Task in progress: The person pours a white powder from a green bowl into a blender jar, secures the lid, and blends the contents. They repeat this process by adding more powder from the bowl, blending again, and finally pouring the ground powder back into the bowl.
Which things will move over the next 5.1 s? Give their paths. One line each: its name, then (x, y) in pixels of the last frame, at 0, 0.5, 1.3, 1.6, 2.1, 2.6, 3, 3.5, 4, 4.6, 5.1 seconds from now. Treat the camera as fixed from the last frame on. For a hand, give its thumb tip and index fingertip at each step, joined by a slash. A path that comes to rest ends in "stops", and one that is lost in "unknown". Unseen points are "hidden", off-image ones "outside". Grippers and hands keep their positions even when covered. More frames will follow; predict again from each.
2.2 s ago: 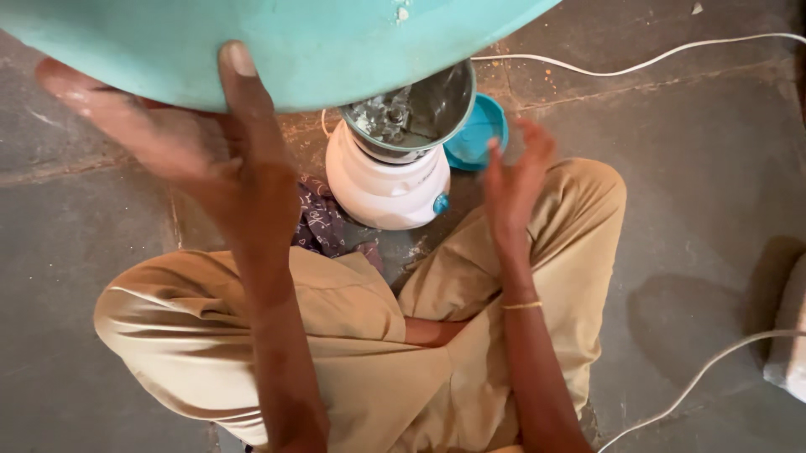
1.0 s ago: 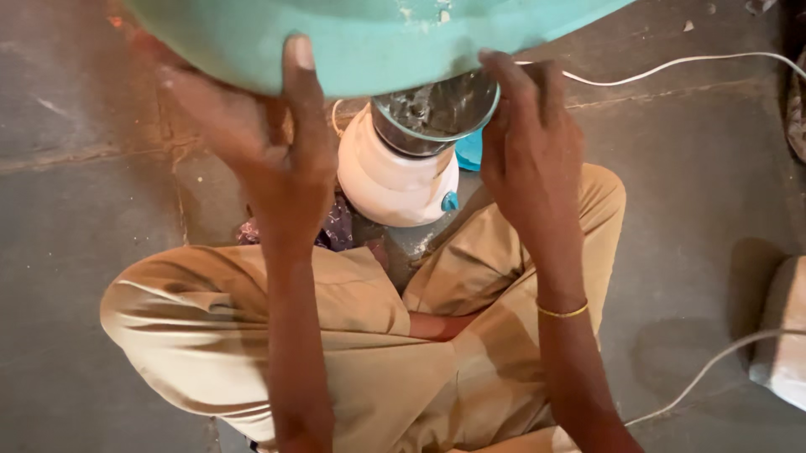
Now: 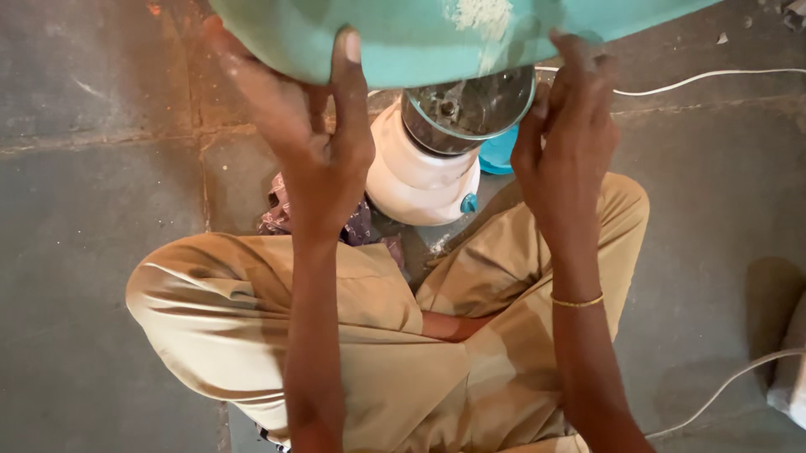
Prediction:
green plastic bowl: (441, 25) (441, 24) (463, 20) (471, 17) (476, 23) (492, 29) (491, 24) (497, 0) outside outside outside
blue jar lid: (499, 148) (499, 148) (499, 148) (499, 148) (499, 148) (499, 148) (499, 148) (499, 148) (501, 147) (511, 140) (525, 108)
left hand: (354, 51)/(225, 14) (355, 36)/outside (355, 46)/(240, 5) (356, 44)/outside (356, 45)/(246, 8) (357, 48)/(295, 5) (351, 52)/(292, 16) (347, 40)/outside (313, 23)/(279, 4) (301, 20)/outside (236, 64)/(178, 50)
right hand: (551, 104)/(561, 44) (560, 79)/(575, 34) (553, 70)/(567, 31) (569, 66)/(577, 30) (595, 58)/(602, 23) (582, 78)/(592, 45) (621, 44)/(683, 18) (636, 65)/(655, 30) (479, 170)/(492, 144) (506, 142)/(510, 144) (541, 132)/(523, 115)

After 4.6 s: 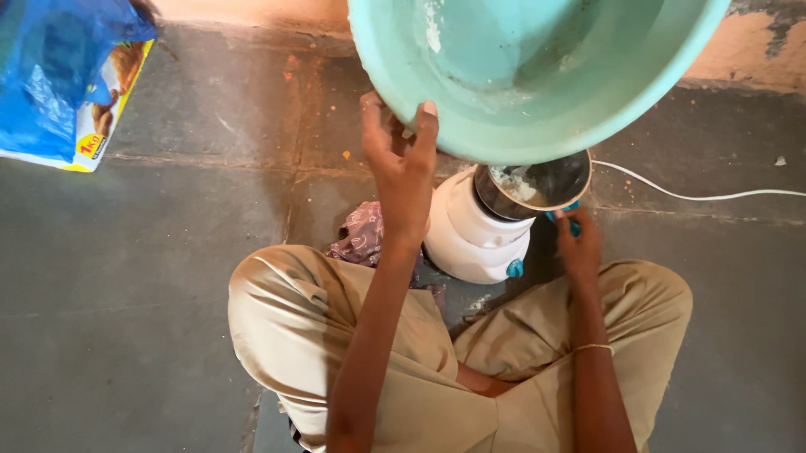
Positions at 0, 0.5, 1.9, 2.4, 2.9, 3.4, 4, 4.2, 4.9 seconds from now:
green plastic bowl: (535, 38) (414, 22) (405, 116) (403, 113) (420, 114) stops
blue jar lid: (565, 214) (584, 186) (689, 179) (580, 179) (583, 183) (551, 183) (552, 178) (551, 191) (545, 180)
steel blender jar: (529, 182) (529, 182) (529, 182) (529, 182) (529, 182) (529, 182) (529, 182) (529, 182) (540, 214)
left hand: (429, 100)/(412, 84) (359, 122)/(317, 107) (369, 156)/(362, 163) (357, 144)/(320, 142) (536, 176)/(526, 118) (502, 160)/(503, 116) (532, 174)/(506, 109) (518, 176)/(521, 132) (503, 163)/(511, 125)
right hand: (561, 215)/(564, 217) (596, 209)/(581, 193) (734, 232)/(676, 189) (603, 206)/(604, 181) (587, 224)/(671, 167) (518, 254)/(596, 163) (512, 249)/(578, 171) (504, 257)/(564, 181) (483, 221)/(613, 177)

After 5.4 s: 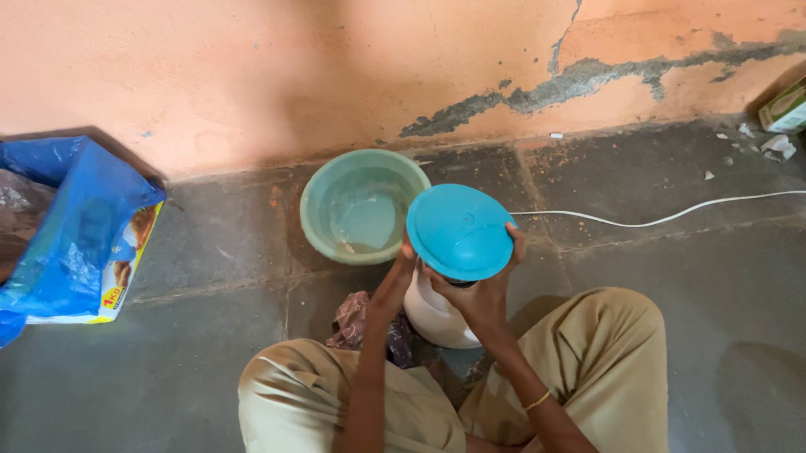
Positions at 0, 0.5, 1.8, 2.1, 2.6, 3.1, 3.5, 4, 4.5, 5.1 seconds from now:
blue jar lid: (460, 232) (459, 234) (464, 235) (459, 233) (494, 224) (417, 269) (350, 240) (209, 249) (214, 244) (214, 241)
steel blender jar: (460, 260) (457, 257) (461, 254) (452, 254) (480, 245) (395, 302) (368, 312) (342, 195) (334, 188) (338, 195)
left hand: (415, 247)/(426, 213) (445, 309)/(415, 211) (459, 302)/(439, 233) (462, 302)/(437, 234) (456, 307)/(418, 217) (396, 345)/(369, 229) (288, 303)/(309, 215) (153, 300)/(200, 252) (159, 296)/(210, 251) (161, 293)/(214, 252)
right hand: (428, 274)/(511, 224) (437, 283)/(510, 227) (440, 282)/(499, 227) (445, 281)/(495, 216) (473, 295)/(511, 231) (425, 342)/(482, 234) (407, 341)/(448, 238) (403, 212)/(361, 158) (386, 188)/(352, 196) (399, 187)/(357, 192)

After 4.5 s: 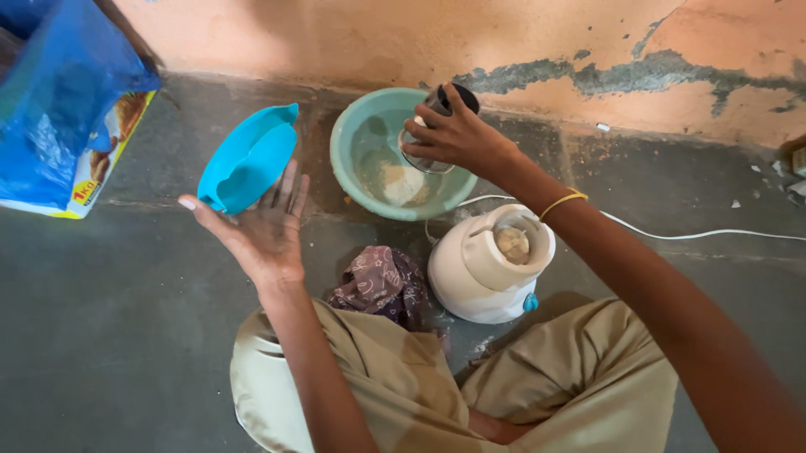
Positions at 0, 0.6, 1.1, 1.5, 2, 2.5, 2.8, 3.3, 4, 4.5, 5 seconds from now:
blue jar lid: (248, 159) (248, 155) (251, 155) (256, 149) (256, 151) (273, 156) (385, 142) (542, 187) (514, 174) (520, 180) (516, 181)
steel blender jar: (440, 127) (444, 133) (462, 138) (472, 135) (486, 101) (548, 101) (575, 215) (540, 231) (546, 220) (550, 222) (539, 225)
left hand: (184, 207)/(234, 166) (184, 203)/(236, 168) (190, 200)/(242, 166) (191, 197)/(241, 163) (197, 193)/(239, 169) (212, 194)/(259, 166) (338, 171)/(348, 151) (559, 251)/(491, 172) (521, 232)/(461, 159) (529, 237)/(469, 162) (523, 242)/(463, 167)
right hand: (443, 143)/(406, 142) (457, 145)/(413, 138) (475, 144)/(435, 138) (484, 144)/(442, 139) (502, 108)/(466, 95) (513, 145)/(564, 86) (539, 248)/(600, 197) (498, 258)/(581, 200) (533, 254)/(577, 193) (535, 258)/(572, 185) (510, 262)/(549, 203)

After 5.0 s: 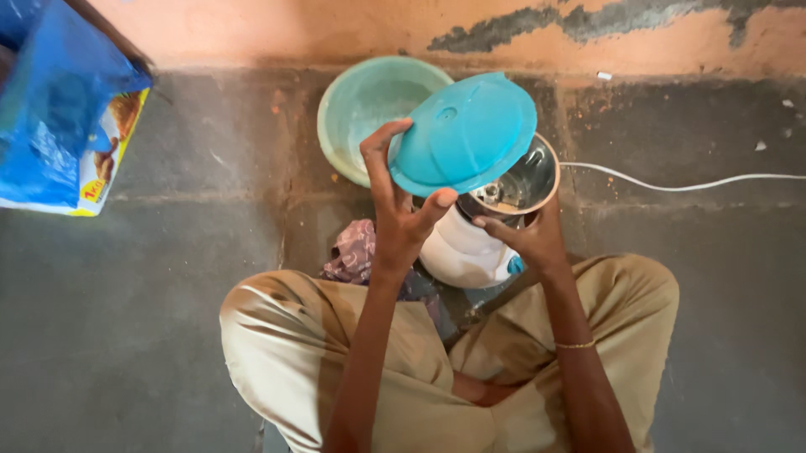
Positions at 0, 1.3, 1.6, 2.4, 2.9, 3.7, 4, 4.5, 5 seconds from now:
green plastic bowl: (383, 123) (387, 106) (359, 84) (325, 64) (413, 71) (693, 75) (717, 55) (716, 40) (663, 98)
blue jar lid: (462, 136) (509, 167) (509, 167) (509, 167) (509, 167) (518, 168) (515, 143) (377, 174) (359, 195)
left hand: (451, 197)/(399, 125) (364, 175)/(371, 175) (336, 168)/(335, 165) (320, 172)/(314, 168) (314, 194)/(317, 191) (548, 229)/(532, 124) (535, 189)/(506, 106) (345, 174)/(361, 170) (326, 187)/(345, 186)
right hand: (478, 224)/(519, 158) (590, 180)/(598, 152) (577, 183)/(601, 145) (513, 231)/(580, 167) (491, 252)/(578, 177) (664, 215)/(718, 216) (673, 204)/(719, 203) (647, 184)/(702, 174) (667, 193)/(704, 191)

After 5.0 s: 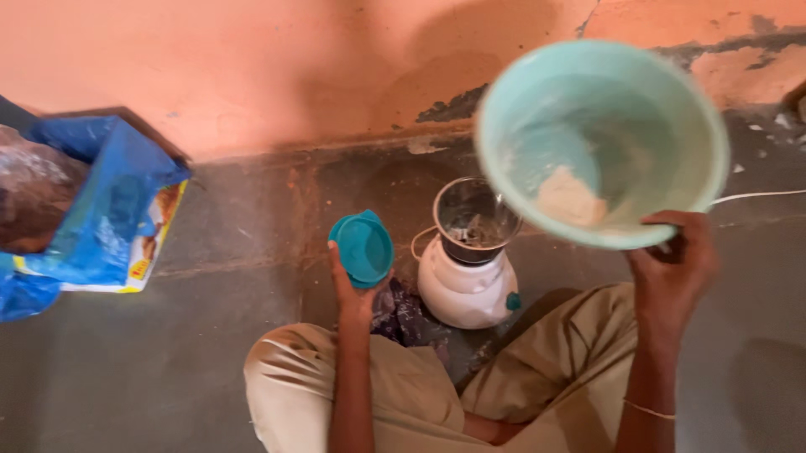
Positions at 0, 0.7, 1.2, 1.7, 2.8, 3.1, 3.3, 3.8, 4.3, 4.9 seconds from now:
green plastic bowl: (602, 143) (621, 119) (609, 113) (575, 98) (576, 96) (558, 99) (546, 100) (533, 106) (534, 92) (534, 87)
blue jar lid: (361, 249) (366, 252) (369, 250) (367, 252) (370, 251) (368, 248) (370, 250) (373, 251) (360, 271) (360, 271)
left hand: (327, 245)/(347, 242) (336, 245)/(353, 243) (340, 245)/(359, 246) (338, 243)/(358, 242) (338, 242)/(358, 242) (340, 242)/(359, 241) (341, 240)/(361, 240) (363, 239)/(365, 240) (401, 211)/(390, 171) (434, 189)/(443, 188)
right hand: (621, 225)/(651, 220) (585, 245)/(639, 215) (627, 228)/(688, 211) (653, 167)/(719, 144) (650, 150)/(691, 156) (636, 161)/(676, 167) (625, 159)/(663, 163) (624, 164)/(686, 162) (619, 148)/(655, 155) (596, 139)/(582, 116)

